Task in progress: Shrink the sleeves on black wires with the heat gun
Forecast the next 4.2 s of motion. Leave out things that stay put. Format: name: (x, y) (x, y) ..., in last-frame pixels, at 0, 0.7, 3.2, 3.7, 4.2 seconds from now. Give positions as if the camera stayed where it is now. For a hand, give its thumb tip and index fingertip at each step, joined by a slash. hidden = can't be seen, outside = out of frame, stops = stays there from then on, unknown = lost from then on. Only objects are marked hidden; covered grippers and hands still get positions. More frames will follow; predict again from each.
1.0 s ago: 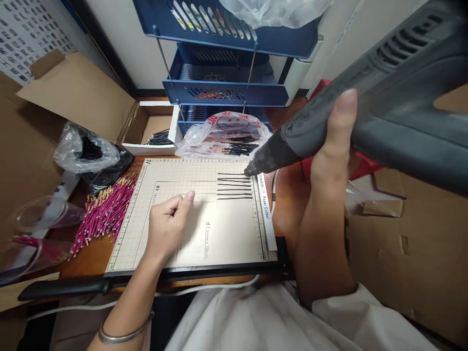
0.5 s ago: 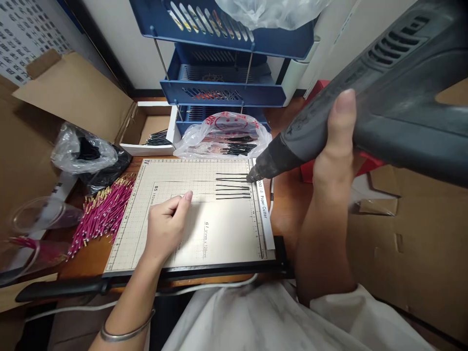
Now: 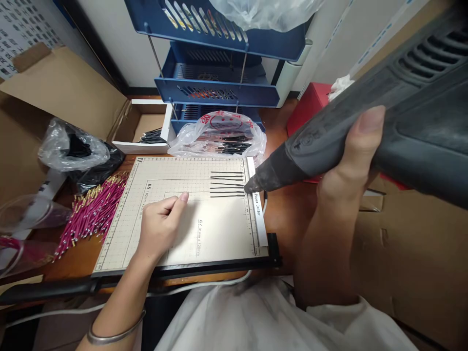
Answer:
dark gray heat gun: (388, 122) (386, 128) (368, 101) (383, 121) hidden
left hand: (184, 197)/(164, 221) (218, 213)/(214, 185) (236, 194)/(221, 167) (242, 213)/(220, 178) (243, 221)/(227, 190)
right hand: (363, 117)/(369, 70) (360, 133)/(375, 90) (326, 107)/(320, 80) (363, 115)/(356, 84) unknown

